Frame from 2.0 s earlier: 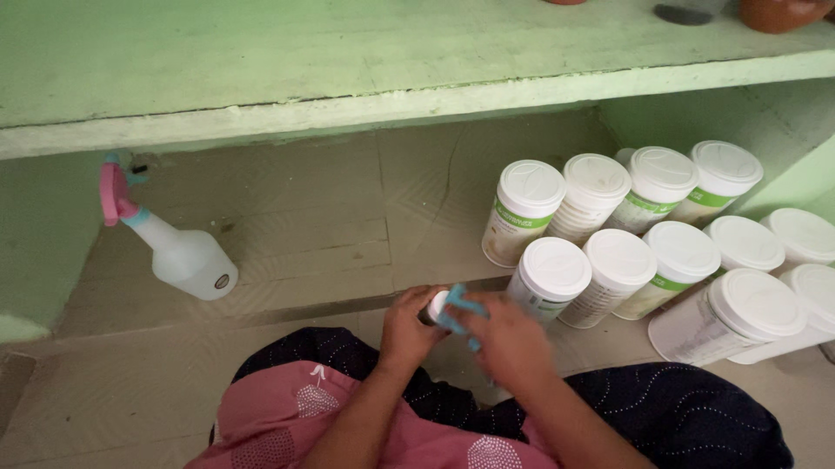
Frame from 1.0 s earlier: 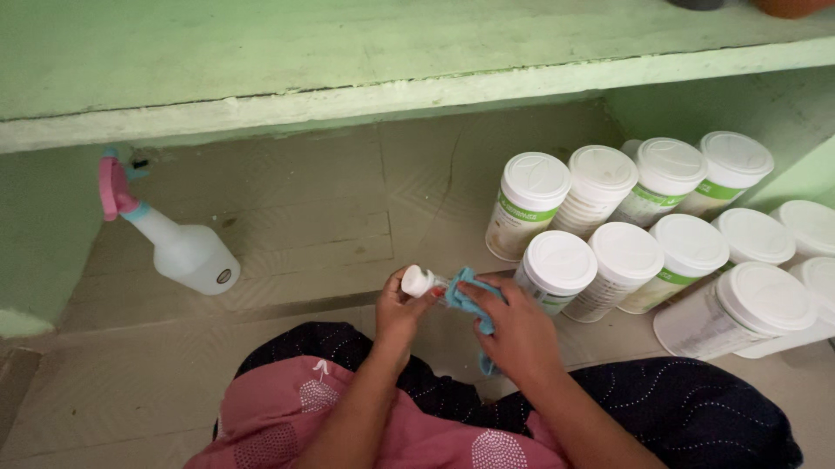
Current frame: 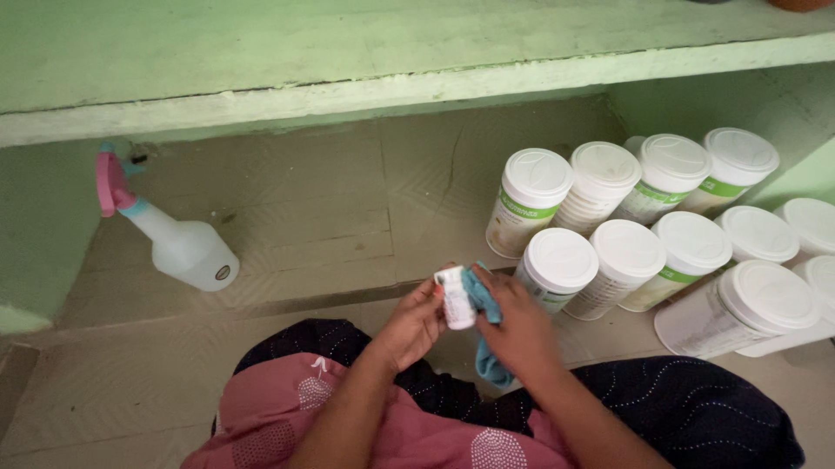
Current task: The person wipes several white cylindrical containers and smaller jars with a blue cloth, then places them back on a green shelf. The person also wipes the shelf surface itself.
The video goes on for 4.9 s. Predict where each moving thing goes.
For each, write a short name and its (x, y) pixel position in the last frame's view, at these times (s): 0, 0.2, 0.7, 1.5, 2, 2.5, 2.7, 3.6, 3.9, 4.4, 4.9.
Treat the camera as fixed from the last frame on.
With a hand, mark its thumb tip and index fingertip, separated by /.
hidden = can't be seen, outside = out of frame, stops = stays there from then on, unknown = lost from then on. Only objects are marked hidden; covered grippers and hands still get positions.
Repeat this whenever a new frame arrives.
small white pill bottle: (455, 297) (441, 305) (445, 293) (447, 295) (438, 306) (453, 299) (454, 302) (434, 268) (557, 270) (745, 256) (751, 259)
blue cloth: (487, 318) (463, 309) (469, 310) (467, 305) (468, 315) (476, 303) (483, 316) (483, 353) (486, 404) (457, 334) (467, 337)
left hand: (438, 287)/(456, 274) (426, 284)/(456, 290) (444, 291)/(448, 277) (430, 282)/(444, 274) (442, 283)/(437, 278) (453, 297)/(453, 284) (460, 307)/(455, 286) (452, 282)/(436, 248) (577, 293)/(580, 240) (759, 276)/(794, 220) (767, 290)/(790, 220)
right hand: (477, 318)/(473, 264) (469, 343)/(451, 282) (472, 334)/(461, 275) (476, 338)/(458, 276) (473, 337)/(458, 277) (481, 332)/(465, 271) (481, 327)/(473, 266) (473, 344)/(465, 298) (454, 344)/(455, 320) (465, 359)/(459, 318) (478, 363)/(473, 316)

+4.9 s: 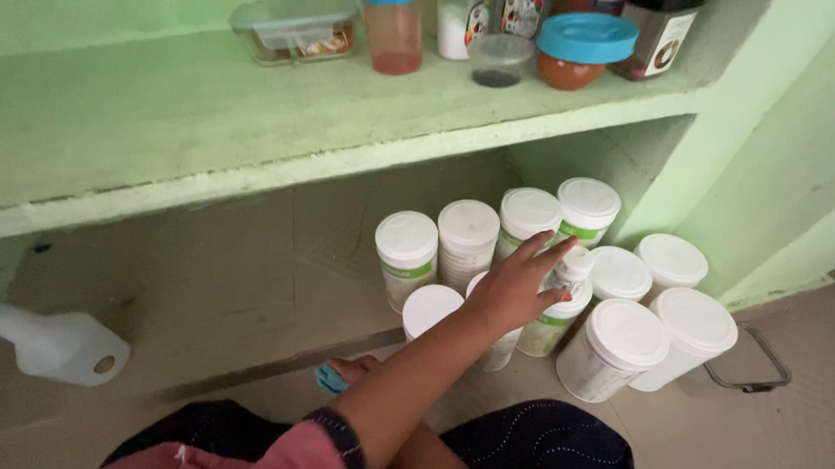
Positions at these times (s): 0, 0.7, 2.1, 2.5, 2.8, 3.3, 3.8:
small white pill bottle: (571, 271) (554, 262) stops
blue cloth: (330, 379) (404, 320) (436, 323) (408, 353) (363, 372) (326, 376) (320, 376)
small clear lidded tub with dark contents: (498, 60) (498, 60) (441, 36) (353, 264) (309, 351) (329, 347) (326, 346)
left hand: (568, 299)/(574, 236) (351, 222)/(317, 136) (456, 63)/(440, 7) (349, 312)/(326, 258) (309, 379)/(272, 319) (287, 336)/(330, 323) (290, 331)/(320, 325)
right hand: (342, 404)/(336, 358) (405, 343)/(411, 292) (434, 335)/(455, 290) (407, 357)/(419, 305) (362, 379)/(355, 330) (341, 401)/(309, 349) (340, 402)/(301, 360)

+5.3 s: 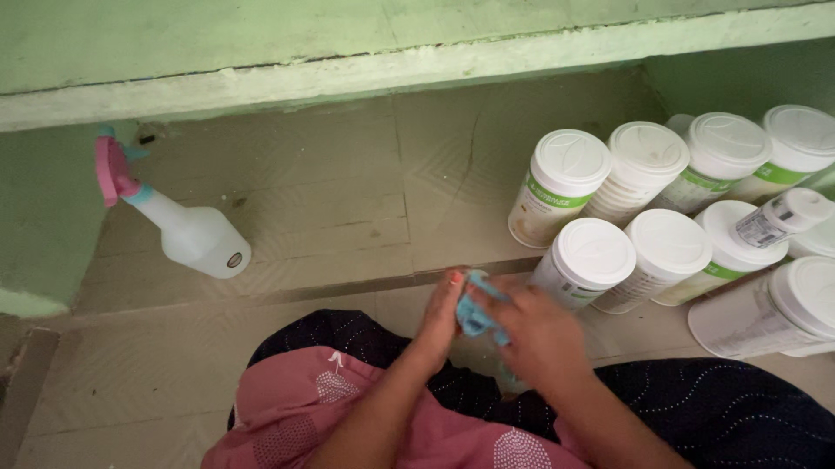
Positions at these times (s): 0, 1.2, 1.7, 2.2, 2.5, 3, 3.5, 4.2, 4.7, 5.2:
blue cloth: (479, 310) (472, 317) (472, 317) (516, 297) (465, 312) (511, 312) (497, 308) (520, 308) (481, 310) (484, 304)
small clear lidded tub with dark contents: (468, 289) (455, 281) (462, 285) (454, 274) (457, 272) (464, 279) (464, 282) (474, 280) (449, 282) (452, 279)
left hand: (454, 274)/(473, 279) (424, 266)/(460, 264) (434, 269)/(463, 265) (426, 257)/(446, 253) (425, 264)/(441, 248) (452, 275)/(450, 268) (462, 281)/(455, 275) (468, 292)/(462, 273) (457, 281)/(443, 260) (458, 278)/(443, 266)
right hand: (501, 341)/(468, 287) (493, 342)/(457, 298) (495, 347)/(457, 297) (515, 301)/(517, 245) (481, 342)/(453, 295) (509, 307)/(497, 262) (500, 315)/(485, 272) (513, 303)/(508, 260) (493, 333)/(469, 281) (497, 327)/(474, 274)

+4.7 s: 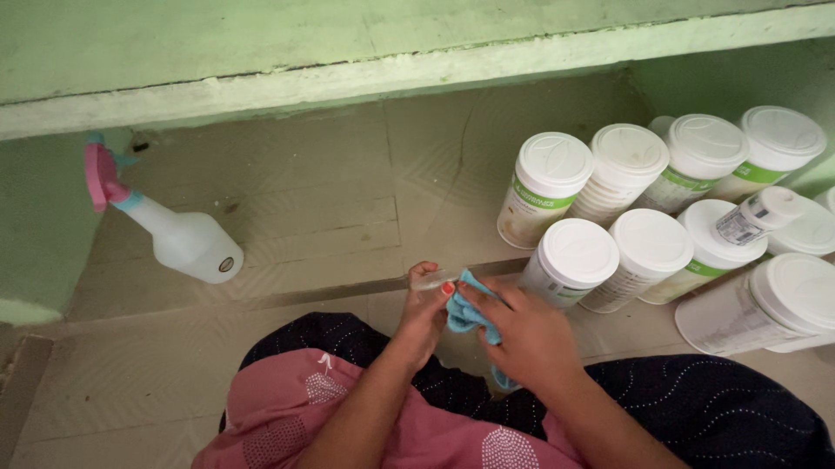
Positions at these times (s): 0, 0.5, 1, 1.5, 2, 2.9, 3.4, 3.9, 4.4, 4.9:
blue cloth: (472, 311) (475, 306) (487, 304) (501, 303) (506, 305) (505, 295) (487, 303) (500, 308) (509, 313) (469, 324)
small clear lidded tub with dark contents: (441, 285) (445, 282) (448, 281) (456, 282) (462, 276) (464, 283) (462, 295) (468, 300) (461, 297) (474, 293)
left hand: (448, 283)/(436, 264) (451, 281)/(436, 270) (453, 283)/(438, 264) (455, 286)/(450, 269) (452, 283)/(458, 258) (442, 285)/(460, 273) (466, 288)/(470, 279) (455, 297)/(470, 284) (437, 281)/(474, 286) (457, 284)/(480, 274)
right hand: (484, 334)/(460, 283) (488, 329)/(464, 276) (496, 322)/(478, 269) (502, 316)/(493, 262) (501, 308)/(495, 256) (515, 317)/(499, 260) (503, 336)/(477, 282) (505, 327)/(495, 273) (507, 320)/(500, 265) (488, 352)/(455, 305)

